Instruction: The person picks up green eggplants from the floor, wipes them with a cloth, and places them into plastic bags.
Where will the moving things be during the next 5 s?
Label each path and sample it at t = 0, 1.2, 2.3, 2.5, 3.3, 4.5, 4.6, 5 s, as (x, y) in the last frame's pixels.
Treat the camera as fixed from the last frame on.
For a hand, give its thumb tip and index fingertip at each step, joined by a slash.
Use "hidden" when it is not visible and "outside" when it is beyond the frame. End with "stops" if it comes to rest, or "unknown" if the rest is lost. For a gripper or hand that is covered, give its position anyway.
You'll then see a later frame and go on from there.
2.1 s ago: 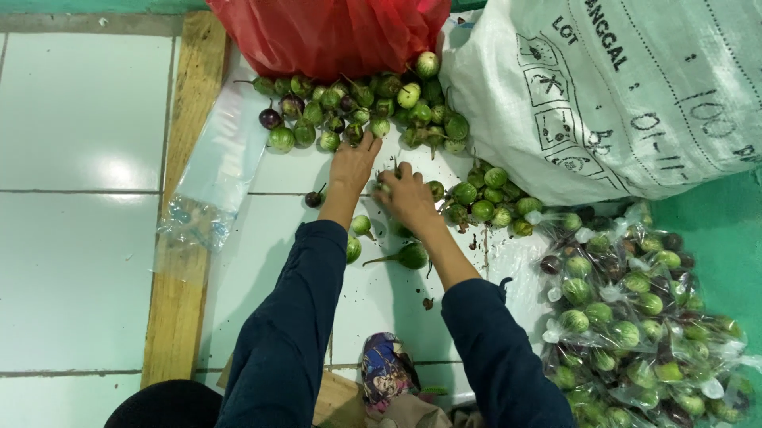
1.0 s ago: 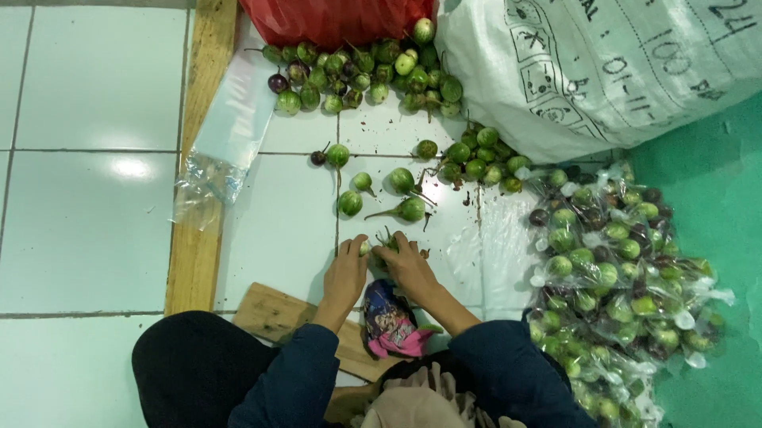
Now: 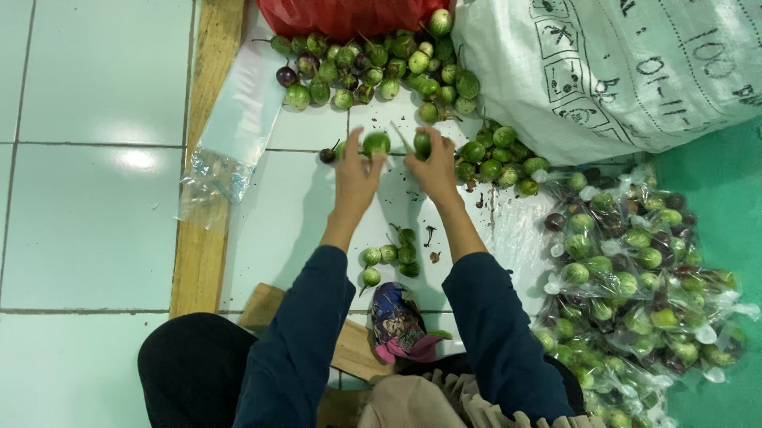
pink and blue patterned cloth: (401, 325) (401, 325) (401, 325) (401, 325) (401, 325) (395, 357) (404, 369) (417, 390)
small purple eggplant: (326, 156) hidden (378, 164) (378, 203) (389, 240) stops
round green eggplant: (341, 150) (360, 151) (350, 118) stops
round green eggplant: (376, 144) (400, 112) stops
long-stemmed green eggplant: (421, 145) hidden (400, 139) stops
left hand: (383, 151)/(363, 127) (366, 159)/(351, 143) (386, 164)/(385, 143) (387, 205)/(386, 186) (391, 251)/(385, 227) (400, 283)/(412, 279) (410, 286)/(421, 278) (406, 274)/(407, 272)
right hand: (406, 162)/(416, 132) (370, 151)/(361, 132) (416, 213)/(416, 195) (406, 217)/(403, 201) (482, 232)/(481, 219) (410, 356)/(404, 349) (422, 370)/(416, 365) (423, 389)/(419, 381)

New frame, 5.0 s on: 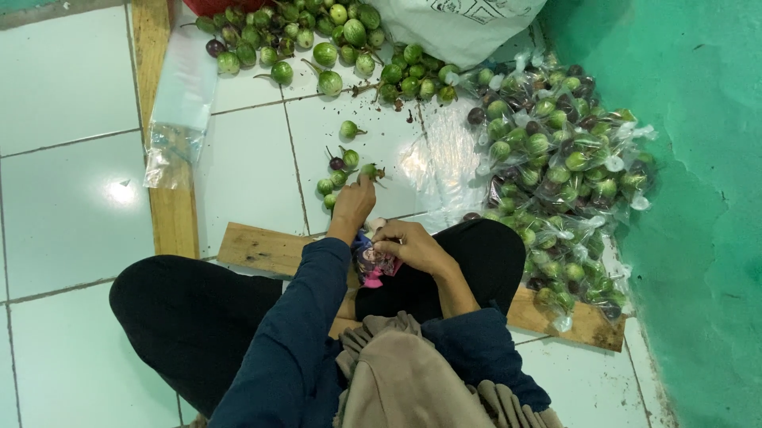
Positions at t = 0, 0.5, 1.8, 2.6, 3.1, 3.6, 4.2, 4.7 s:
pink and blue patterned cloth: (374, 257) (378, 221) (354, 245) (358, 246) (371, 239) (371, 241) (362, 247) (375, 239)
small green eggplant: (350, 186) (337, 186) hidden hidden (350, 220) (353, 227) (356, 208) (467, 130)
left hand: (363, 191)/(363, 190) (331, 183)/(332, 177) (348, 218)/(355, 211) (345, 221)/(351, 215) (341, 224)/(342, 214) (352, 238)/(337, 210) (356, 217)/(338, 181) (409, 155)/(401, 135)
right hand: (373, 246)/(370, 244) (399, 210)/(395, 211) (334, 234)/(326, 209) (333, 236)/(329, 205) (354, 220)/(349, 212) (342, 216)/(344, 210) (344, 207)/(345, 194) (479, 115)/(479, 110)

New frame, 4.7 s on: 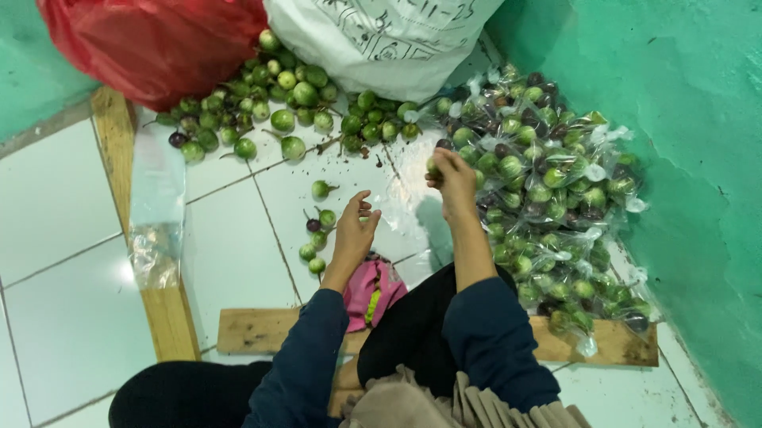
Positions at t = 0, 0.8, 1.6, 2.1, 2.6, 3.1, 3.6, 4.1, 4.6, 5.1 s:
clear plastic bag: (407, 208) (417, 182) (377, 187) (343, 222) (315, 264) (307, 273) (286, 277) (297, 257) (290, 259) (227, 293)
small green eggplant: (435, 168) (465, 145) (398, 182) (370, 219) (329, 287) (347, 249) (313, 285) (328, 274) (296, 280) (261, 283)
left hand: (377, 212)/(366, 192) (411, 157)/(398, 156) (367, 171)/(364, 176) (348, 236)/(343, 239) (299, 292)/(296, 289) (283, 293)/(281, 280) (283, 296)/(281, 270) (303, 309)/(294, 273) (274, 305)/(262, 273) (187, 312)/(169, 282)
right hand: (438, 157)/(438, 150) (481, 129)/(478, 124) (396, 153)/(389, 165) (342, 222)/(346, 223) (300, 301)/(304, 299) (317, 259)/(317, 248) (290, 308)/(288, 259) (303, 302)/(300, 265) (316, 273)/(303, 260) (370, 277)/(369, 262)

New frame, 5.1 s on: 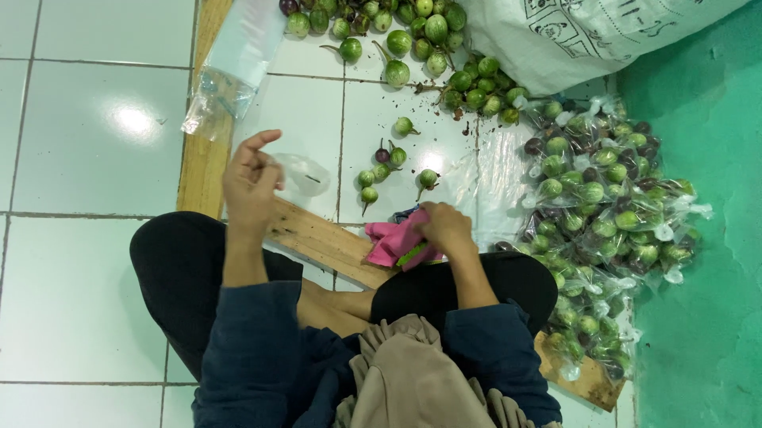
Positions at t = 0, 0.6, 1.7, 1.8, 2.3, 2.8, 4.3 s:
pink and blue patterned cloth: (399, 239) (395, 245) (407, 191) (404, 192) (404, 199) (427, 207) (406, 228)
clear plastic bag: (295, 175) (269, 157) stops
small green eggplant: (337, 181) (294, 164) stops
small green eggplant: (427, 180) (429, 175) hidden hidden hidden (393, 197) (386, 202)
left hand: (275, 170)/(276, 132) (425, 175)/(434, 167) (398, 206)/(401, 191) (394, 200)/(398, 183) (381, 196)/(391, 192) (383, 195)/(392, 183) (378, 196)/(374, 188)
right hand: (415, 228)/(416, 215) (401, 232)/(406, 228) (410, 210)/(394, 188) (409, 205)/(389, 189) (418, 208)/(405, 185) (442, 193)/(434, 182) (394, 208)/(406, 202)

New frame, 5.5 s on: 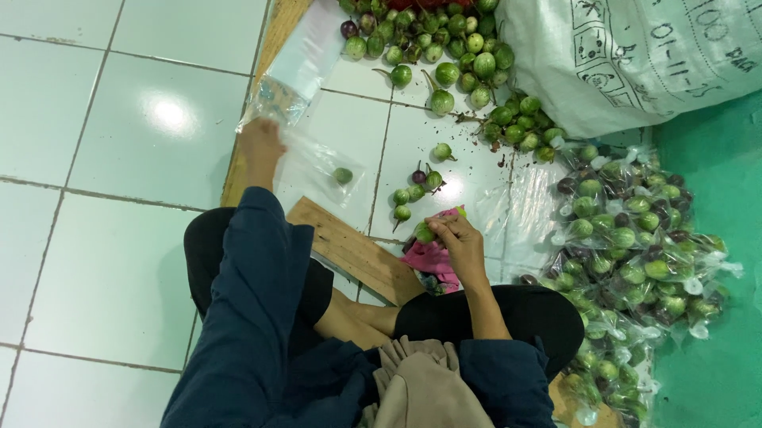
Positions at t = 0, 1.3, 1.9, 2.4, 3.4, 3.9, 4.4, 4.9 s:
pink and blue patterned cloth: (433, 257) (433, 257) (433, 253) (429, 245) (422, 292) (426, 278) (414, 289) (392, 275)
clear plastic bag: (319, 160) (393, 196) (322, 215) stops
small green eggplant: (425, 232) hidden (352, 222) stops
pale green eggplant: (402, 213) (402, 213) (402, 213) (411, 219) (407, 243) (404, 263) (403, 268) (408, 300)
left hand: (277, 126)/(269, 125) (389, 202)/(396, 200) (291, 204)/(286, 194) (411, 228)/(407, 212) (431, 279)/(430, 229) (418, 268)/(421, 245) (407, 279)/(398, 227) (412, 314)/(416, 256)
right hand: (430, 221)/(427, 229) (479, 199)/(477, 190) (430, 240)/(437, 218) (433, 243)/(428, 229) (442, 246)/(432, 251) (439, 260)/(435, 230) (460, 263)/(465, 238) (424, 268)/(454, 247)

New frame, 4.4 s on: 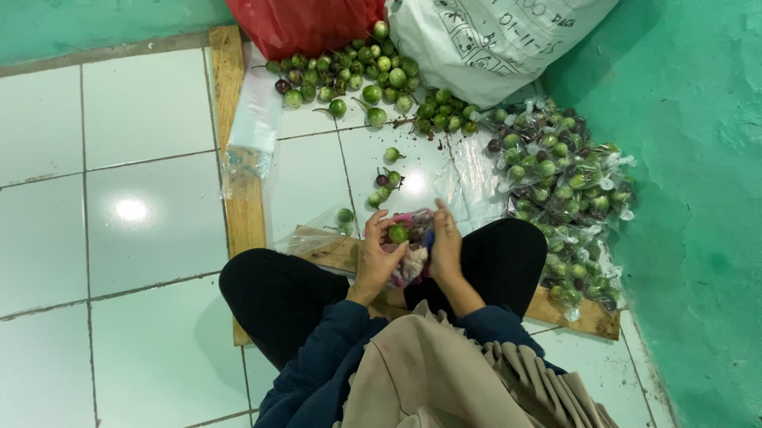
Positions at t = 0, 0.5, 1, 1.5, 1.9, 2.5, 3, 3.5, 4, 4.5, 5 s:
pink and blue patterned cloth: (412, 245) (393, 247) (384, 246) (399, 246) (399, 269) (391, 268) (389, 269) (397, 264) stops
clear plastic bag: (319, 232) (319, 232) (319, 232) (319, 232) (319, 232) (319, 232) (319, 232) (346, 230) (360, 227) (355, 232) (339, 241)
pale green eggplant: (399, 233) (411, 256) (410, 257) (410, 257) (409, 257) (404, 246) (399, 237) (407, 228) (371, 219) hidden hidden
left hand: (405, 242)/(384, 207) (418, 268)/(405, 225) (399, 259)/(392, 227) (404, 262)/(407, 224) (414, 270)/(398, 229) (375, 243)/(376, 251) (279, 243)/(280, 222) (342, 220)/(343, 216) (360, 215)/(362, 214) (338, 218)/(339, 217) (291, 243)/(294, 232)
right hand: (436, 214)/(433, 198) (414, 233)/(430, 210) (393, 253)/(391, 232) (404, 249)/(405, 229) (419, 237)/(414, 221) (381, 262)/(372, 240) (396, 239)/(397, 222) (407, 233)/(418, 219) (371, 226)/(379, 210) (396, 209)/(391, 193) (380, 211)/(368, 203)

